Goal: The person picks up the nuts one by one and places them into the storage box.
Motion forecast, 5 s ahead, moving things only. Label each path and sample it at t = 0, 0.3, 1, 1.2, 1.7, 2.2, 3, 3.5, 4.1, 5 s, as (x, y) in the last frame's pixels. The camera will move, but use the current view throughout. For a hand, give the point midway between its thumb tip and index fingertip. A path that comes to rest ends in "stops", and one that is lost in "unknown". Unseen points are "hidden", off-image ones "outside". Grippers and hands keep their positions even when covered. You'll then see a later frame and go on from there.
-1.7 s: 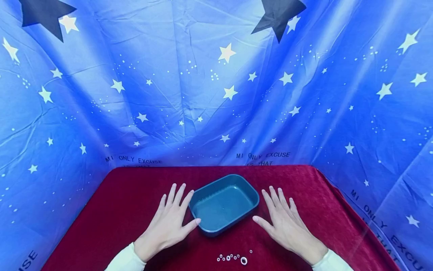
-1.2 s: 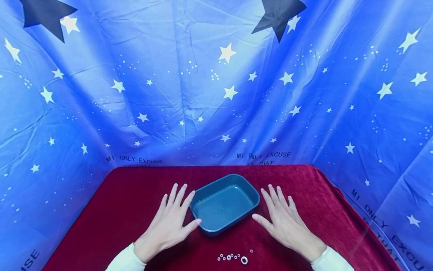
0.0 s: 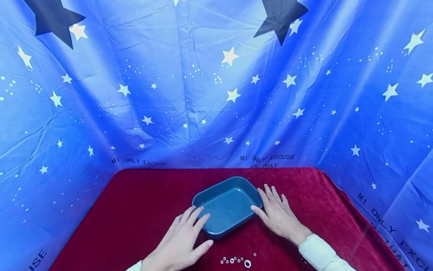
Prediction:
left hand: (216, 229) (223, 237) (239, 265) (237, 269) outside outside (233, 239) (226, 216) (227, 212) (228, 209)

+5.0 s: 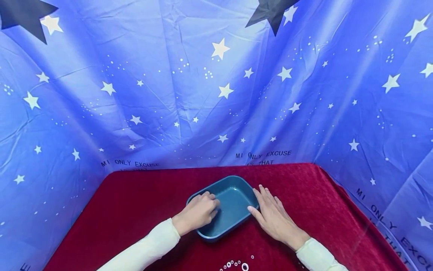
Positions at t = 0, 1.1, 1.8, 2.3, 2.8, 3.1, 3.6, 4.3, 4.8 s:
left hand: (223, 210) (199, 204) stops
right hand: (258, 199) (259, 249) (259, 264) (256, 251) (249, 213) (243, 205) (235, 202) (234, 202) (246, 197)

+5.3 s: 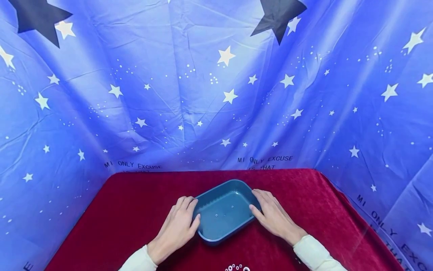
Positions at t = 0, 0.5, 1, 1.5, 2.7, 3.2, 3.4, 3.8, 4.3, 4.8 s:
left hand: (203, 208) (226, 232) (243, 270) outside outside outside unknown

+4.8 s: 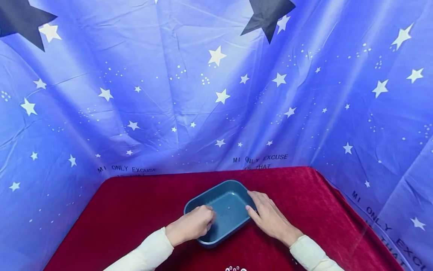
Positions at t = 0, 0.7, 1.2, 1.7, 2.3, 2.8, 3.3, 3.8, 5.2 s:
left hand: (215, 225) (215, 224) (210, 210) (199, 212) stops
right hand: (253, 200) (253, 200) (254, 200) (252, 224) outside outside outside (235, 254) (234, 209)

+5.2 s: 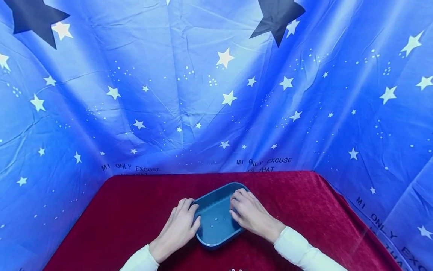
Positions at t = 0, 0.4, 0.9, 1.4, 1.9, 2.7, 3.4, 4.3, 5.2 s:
left hand: (204, 213) (203, 213) (203, 213) (203, 213) (203, 213) (204, 218) (226, 242) outside outside
right hand: (237, 211) (235, 211) (233, 215) (234, 206) (253, 204) (258, 205) stops

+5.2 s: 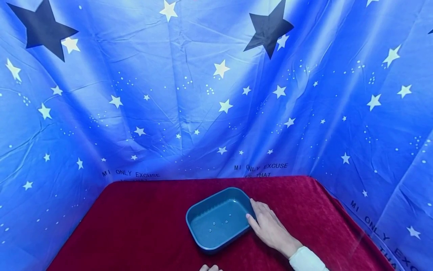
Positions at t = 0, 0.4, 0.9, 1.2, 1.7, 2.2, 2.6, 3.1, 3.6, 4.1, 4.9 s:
left hand: outside outside (232, 266) (220, 236) (213, 216) (214, 218) (214, 221) (214, 218) (207, 218) (201, 219) (201, 218)
right hand: (255, 208) (255, 208) (255, 208) (255, 208) (255, 208) (255, 208) (255, 208) (255, 208) (255, 208) (254, 209) (241, 243)

